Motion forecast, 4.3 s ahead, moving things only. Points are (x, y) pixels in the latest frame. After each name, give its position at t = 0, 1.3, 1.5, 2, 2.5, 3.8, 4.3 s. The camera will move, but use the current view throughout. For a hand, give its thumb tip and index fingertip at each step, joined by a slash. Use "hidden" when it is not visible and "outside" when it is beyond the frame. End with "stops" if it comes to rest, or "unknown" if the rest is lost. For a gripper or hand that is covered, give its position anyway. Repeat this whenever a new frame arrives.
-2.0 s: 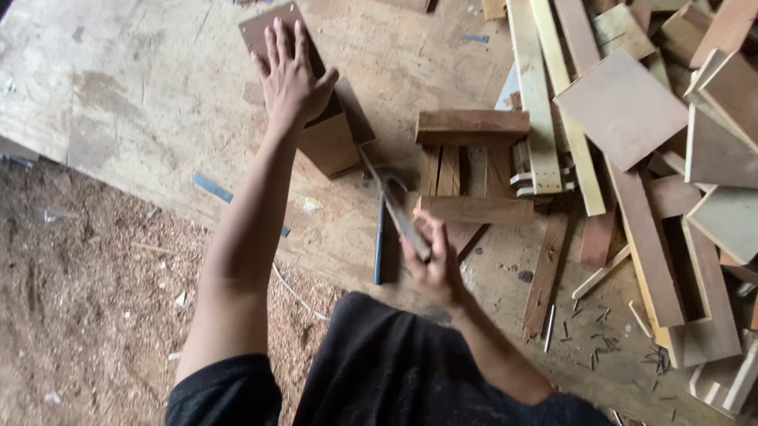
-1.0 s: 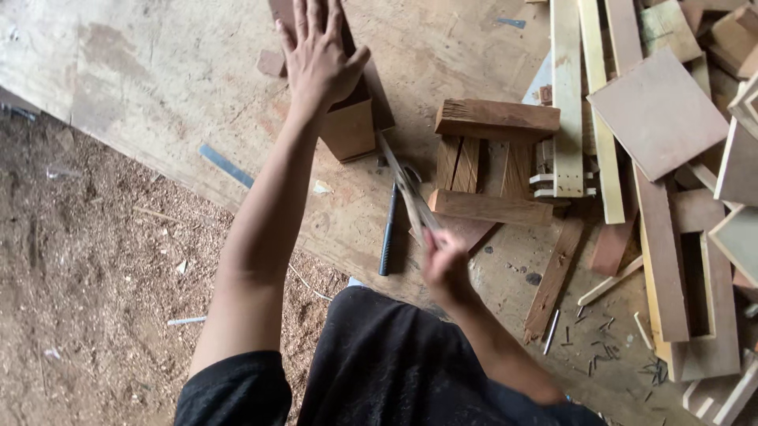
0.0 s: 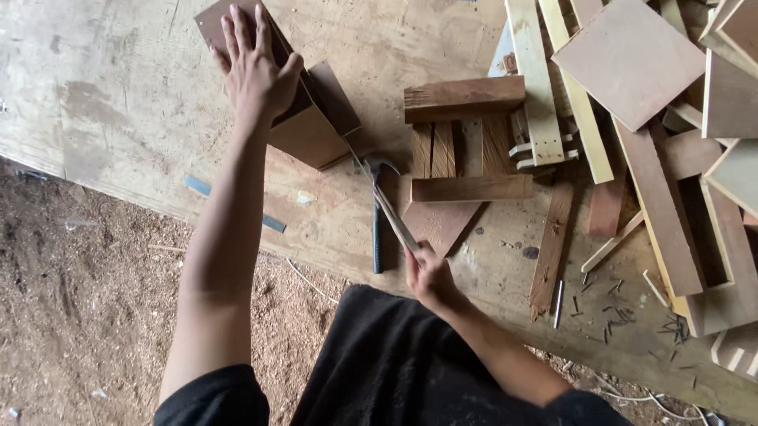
hand saw with wooden handle: (371, 180) (348, 158) (363, 178) (367, 197) (374, 198) (327, 125) (334, 143)
left hand: (298, 63)/(254, 8) (296, 67)/(248, 13) (292, 69)/(246, 13) (291, 71)/(247, 17) (294, 65)/(250, 13) (289, 67)/(243, 15) (288, 68)/(241, 15)
right hand: (398, 241)/(401, 244) (381, 214)/(376, 190) (397, 232)/(391, 210) (401, 235)/(397, 214) (408, 252)/(403, 231) (360, 172)/(352, 152) (365, 188)/(360, 165)

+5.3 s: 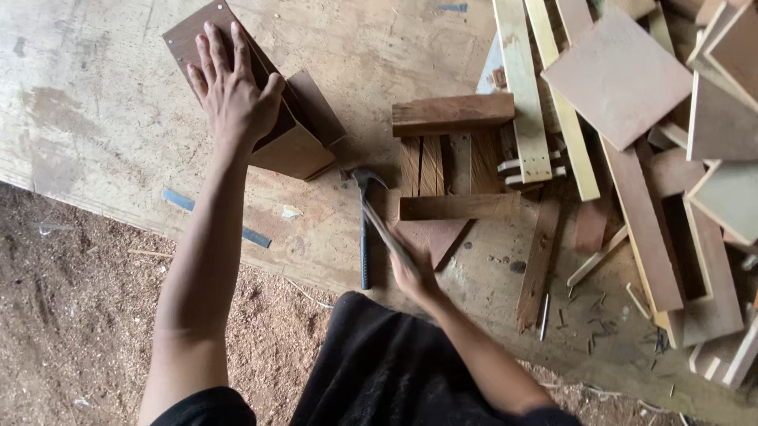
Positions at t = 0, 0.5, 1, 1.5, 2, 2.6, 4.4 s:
hand saw with wooden handle: (359, 193) (358, 202) (362, 207) (359, 194) (349, 183) (367, 211) (350, 218)
angular brown plywood box: (263, 101) (267, 110) (261, 106) (266, 101) (263, 100) (265, 111) (277, 135)
left hand: (278, 80)/(227, 23) (279, 79)/(228, 28) (278, 78)/(226, 23) (283, 78)/(232, 23) (282, 71)/(230, 21) (280, 81)/(229, 29) (293, 107)/(261, 59)
right hand: (386, 241)/(382, 221) (397, 258)/(391, 238) (398, 264)/(395, 244) (394, 258)/(391, 237) (384, 239)/(380, 219) (402, 268)/(400, 249) (362, 254)/(361, 239)

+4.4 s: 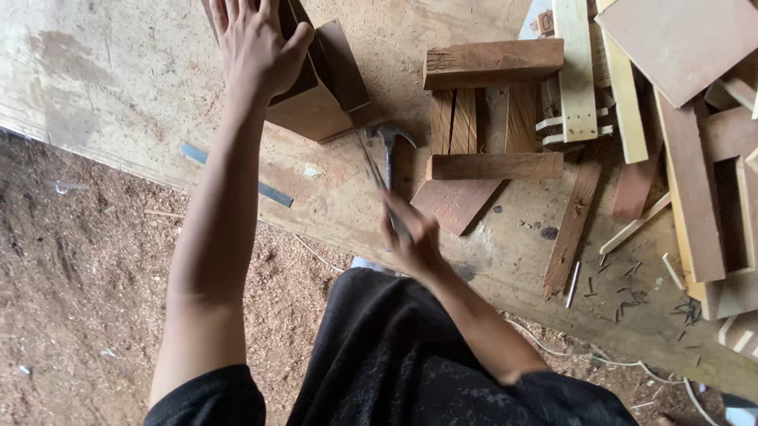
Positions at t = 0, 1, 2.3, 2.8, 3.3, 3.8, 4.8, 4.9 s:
hand saw with wooden handle: (368, 160) (384, 182) (368, 131) (378, 146) (389, 137) (378, 158) (378, 176) (348, 120)
angular brown plywood box: (288, 62) (288, 56) (291, 53) (298, 56) (307, 57) (306, 61) (290, 59) (285, 53)
right hand: (381, 201)/(380, 184) (408, 239)/(410, 221) (407, 199)/(415, 190) (405, 220)/(410, 191) (414, 200)/(414, 173) (405, 222)/(405, 201) (398, 212)/(397, 195) (381, 178)/(379, 159)

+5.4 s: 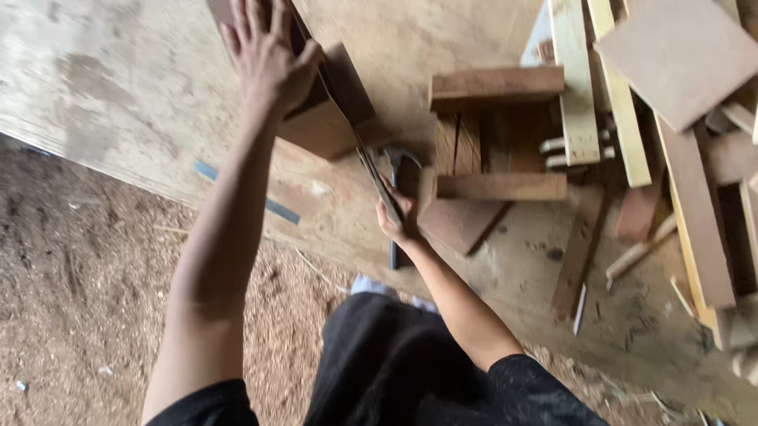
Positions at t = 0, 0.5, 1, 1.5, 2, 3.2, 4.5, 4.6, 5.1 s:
hand saw with wooden handle: (356, 144) (360, 151) (357, 154) (355, 155) (359, 154) (347, 132) (360, 115) stops
right hand: (383, 200)/(382, 179) (385, 210)/(384, 190) (387, 214)/(386, 196) (381, 209)/(383, 187) (389, 216)/(387, 194) (377, 195)/(373, 178) (387, 165)/(386, 140) (389, 182)/(388, 156) (384, 176)/(383, 152)

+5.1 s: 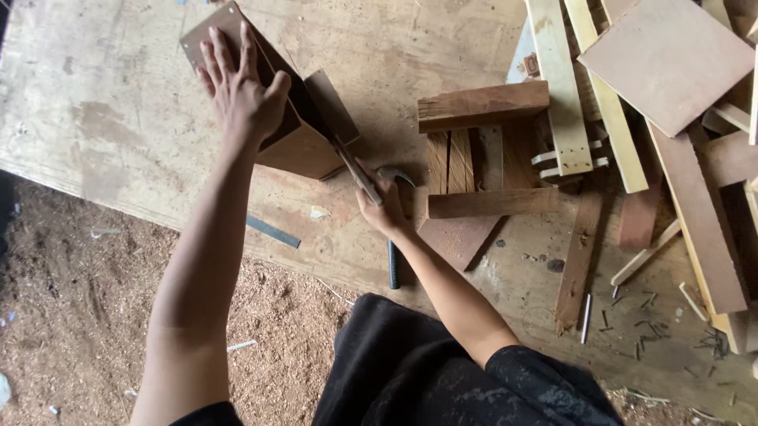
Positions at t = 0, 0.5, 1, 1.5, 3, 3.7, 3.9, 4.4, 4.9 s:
hand saw with wooden handle: (333, 135) (321, 126) (327, 137) (332, 147) (337, 184) (341, 172) (336, 151) (333, 152) (343, 95)
angular brown plywood box: (276, 101) (266, 100) (265, 99) (268, 100) (230, 100) (255, 76) (256, 79) (251, 80) (261, 82)
left hand: (286, 77)/(241, 16) (282, 79)/(235, 21) (279, 75)/(228, 21) (284, 73)/(230, 22) (234, 64)/(189, 24) (264, 50)/outside (265, 52)/outside (263, 50)/outside (273, 74)/(245, 8)
right hand: (362, 190)/(359, 167) (351, 178)/(348, 159) (361, 190)/(354, 168) (369, 197)/(361, 178) (371, 237)/(367, 220) (374, 255)/(377, 220) (368, 206)/(365, 179) (367, 203)/(362, 180) (365, 161)/(368, 132)

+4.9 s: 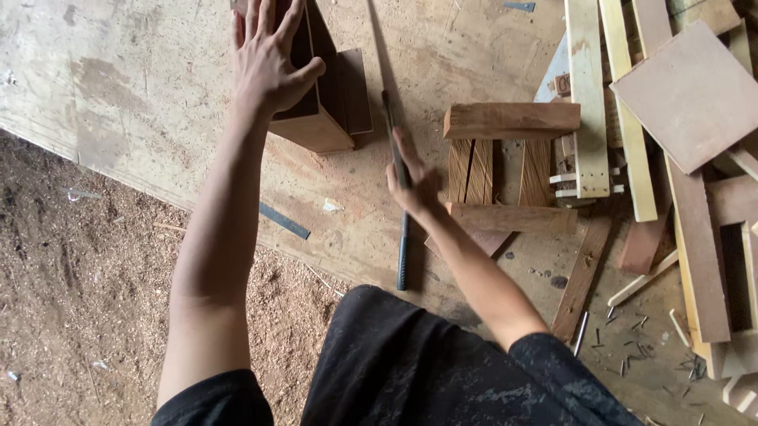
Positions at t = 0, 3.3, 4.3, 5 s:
hand saw with wooden handle: (385, 95) (396, 99) (363, 121) (354, 132)
claw hammer with dark handle: (404, 237) (391, 194) (372, 179) (372, 179)
angular brown plywood box: (302, 71) (284, 80) (298, 83) (298, 79)
left hand: (316, 64)/outside (308, 61)/(284, 10) (321, 54)/outside (316, 46)/outside
right hand: (391, 161)/(400, 133) (394, 217)/(398, 210) (388, 183)/(385, 160) (378, 187)/(375, 160)

